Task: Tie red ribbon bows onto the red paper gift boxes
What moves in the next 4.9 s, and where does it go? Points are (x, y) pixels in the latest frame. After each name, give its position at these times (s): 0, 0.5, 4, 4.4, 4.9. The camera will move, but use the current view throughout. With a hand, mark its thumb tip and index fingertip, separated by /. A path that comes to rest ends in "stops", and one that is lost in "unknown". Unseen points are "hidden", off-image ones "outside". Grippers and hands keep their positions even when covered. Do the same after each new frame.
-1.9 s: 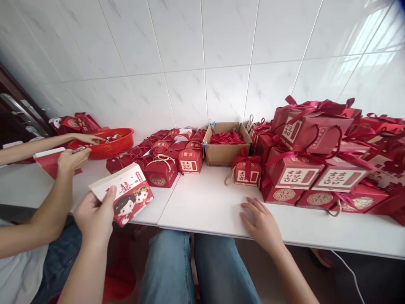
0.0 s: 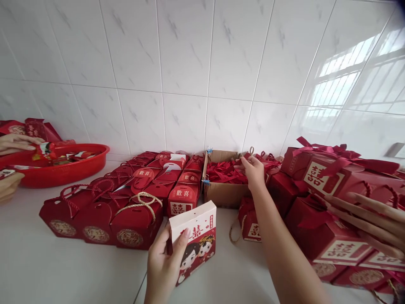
left hand: (189, 227)/(185, 219) (195, 230)/(191, 221) stops

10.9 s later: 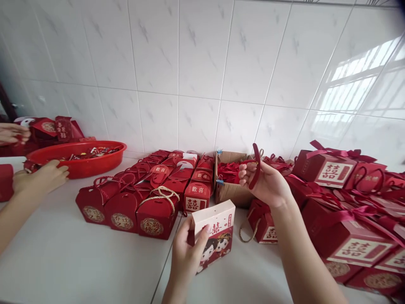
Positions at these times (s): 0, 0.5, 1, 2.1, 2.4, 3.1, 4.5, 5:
red and cream gift box with cartoon couple: (214, 234) (227, 232) stops
short red ribbon strap: (256, 166) (237, 178) (216, 191) (225, 216) (224, 214) (204, 228) (225, 247) (227, 242)
small gold fastener: hidden hidden hidden hidden hidden (223, 191) (221, 215) hidden
left hand: (211, 223)/(206, 214) (249, 203)/(238, 196) (217, 202)/(212, 204) (223, 212)/(219, 208) (223, 208)/(217, 202) (215, 220)/(218, 237) (219, 216)/(221, 241) (221, 213)/(219, 242)
right hand: (254, 160)/(256, 168) (246, 172)/(241, 185) (220, 192)/(224, 207) (224, 206)/(223, 209) (220, 197)/(216, 203) (225, 190)/(225, 193) (228, 216)/(221, 217) (230, 220)/(219, 223)

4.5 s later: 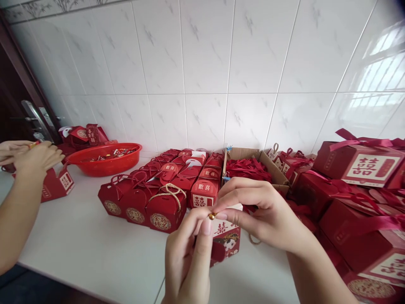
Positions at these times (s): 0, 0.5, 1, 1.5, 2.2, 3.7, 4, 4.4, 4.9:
short red ribbon strap: (216, 251) (220, 245) (227, 240) (232, 246) (238, 251) (217, 237) (222, 246) (218, 234) (216, 234)
small gold fastener: (211, 216) hidden hidden hidden hidden hidden (223, 217) (223, 217) (218, 215)
left hand: (210, 216)/(214, 243) (214, 213)/(213, 244) (216, 219)/(226, 223) (219, 221)/(227, 236) (219, 221)/(231, 234) (211, 212)/(212, 200) (220, 223)/(226, 213) (213, 218)/(219, 216) (209, 215)/(214, 216)
right hand: (220, 218)/(211, 218) (223, 221)/(211, 224) (219, 227)/(222, 225) (222, 224)/(233, 239) (232, 234)/(246, 236) (225, 216)/(221, 210) (225, 231)/(230, 224) (226, 227)/(226, 222) (218, 230)/(222, 222)

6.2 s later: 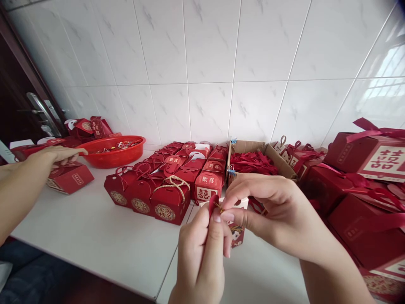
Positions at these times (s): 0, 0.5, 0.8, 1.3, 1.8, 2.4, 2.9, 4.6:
short red ribbon strap: (213, 205) (218, 206) (220, 207) (211, 221) (202, 224) (227, 208) (241, 239) (393, 252)
small gold fastener: (220, 208) (225, 211) (228, 213) (226, 219) (226, 210) (231, 209) (235, 209) hidden
left hand: (219, 211)/(231, 239) (223, 213)/(232, 231) (226, 216)/(239, 222) (221, 210)/(221, 207) (214, 213)/(218, 207) (221, 218)/(228, 212) (230, 218)/(229, 214) unknown
right hand: (223, 213)/(222, 217) (229, 221)/(229, 217) (232, 219)/(235, 221) (231, 223)/(230, 225) (228, 219)/(230, 220) (234, 213)/(234, 218) (238, 220)/(242, 208) unknown

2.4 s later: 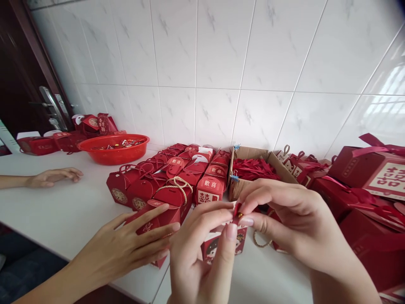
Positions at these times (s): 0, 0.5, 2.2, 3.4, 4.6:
red and cream gift box with cartoon couple: (225, 236) (225, 236) (225, 236) (233, 227) (238, 236)
short red ribbon strap: (235, 215) (250, 247) outside (263, 227) (237, 235)
left hand: (229, 224)/(237, 218) (239, 224)/(237, 220) unknown
right hand: (243, 220)/(244, 225) (247, 228)/(252, 215) unknown

